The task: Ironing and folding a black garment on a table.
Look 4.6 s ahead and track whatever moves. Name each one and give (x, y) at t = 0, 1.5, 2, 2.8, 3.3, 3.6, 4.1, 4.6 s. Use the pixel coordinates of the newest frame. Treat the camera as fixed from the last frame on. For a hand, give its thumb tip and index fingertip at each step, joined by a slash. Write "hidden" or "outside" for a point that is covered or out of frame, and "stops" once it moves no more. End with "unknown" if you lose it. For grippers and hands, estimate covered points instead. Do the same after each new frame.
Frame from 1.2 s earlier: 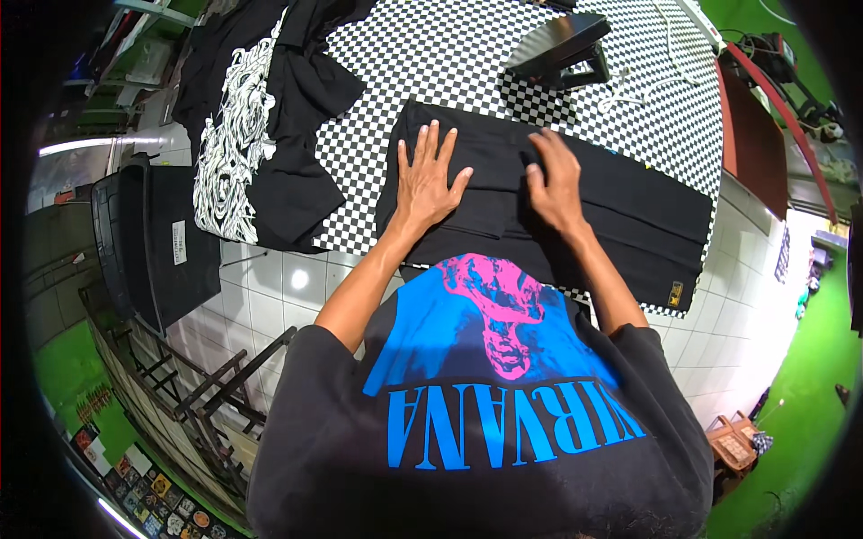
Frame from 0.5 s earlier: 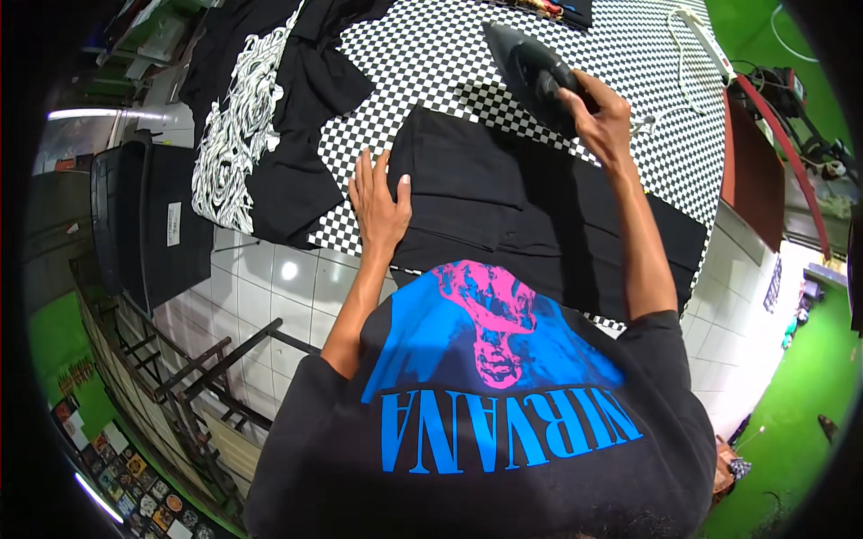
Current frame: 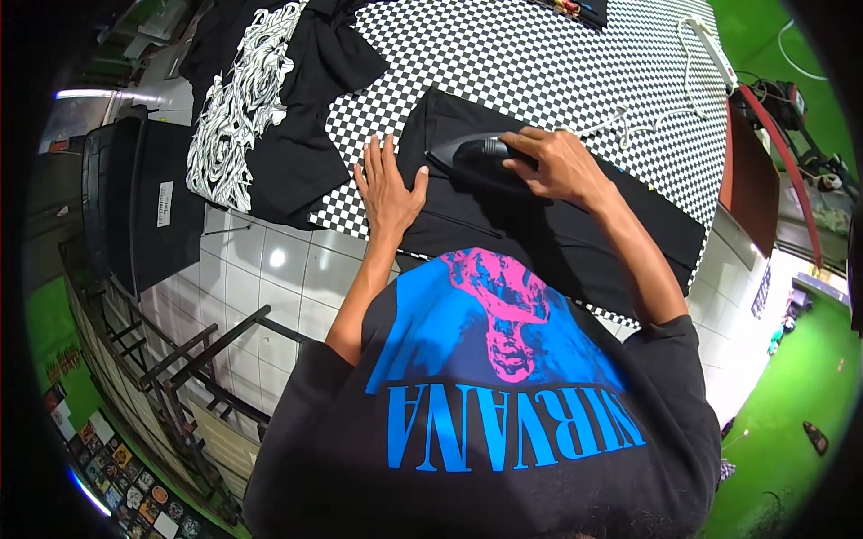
black clothes iron: (483, 162) (538, 121) (549, 45) (604, 78) stops
black trousers with yellow label: (546, 213) (546, 213) (546, 213) (546, 213) (546, 213) (547, 208) (545, 211) (523, 198)
left hand: (421, 170)/(388, 137) (418, 170)/(386, 135) (501, 163)/(495, 122) (500, 161)/(493, 122) (633, 268)/(647, 236) (628, 261)/(640, 230) (628, 261)/(640, 232) (638, 207)/(628, 195)
right hand: (512, 165)/(506, 140) (561, 120)/(560, 101) (578, 51)/(583, 44) (637, 166)/(649, 153) (672, 259)/(681, 266) (674, 248)/(676, 258) (671, 253)/(680, 253) (640, 238)/(651, 221)

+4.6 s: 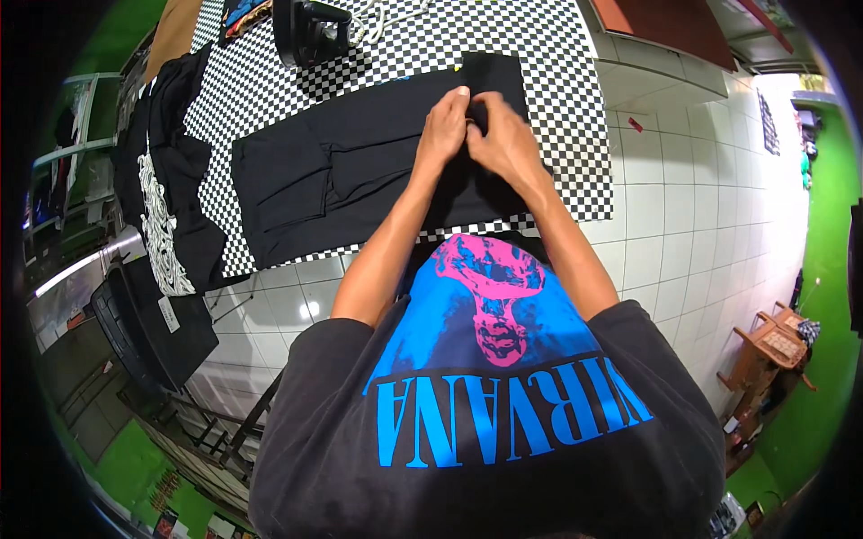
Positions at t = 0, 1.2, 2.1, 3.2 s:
left hand: (469, 95)/(465, 90) (510, 179)/(508, 141) (551, 220)/(549, 182) (535, 190)/(529, 188)
right hand: (481, 125)/(490, 99) (534, 226)/(523, 210) (513, 94)/(488, 74) (517, 65)/(501, 63)

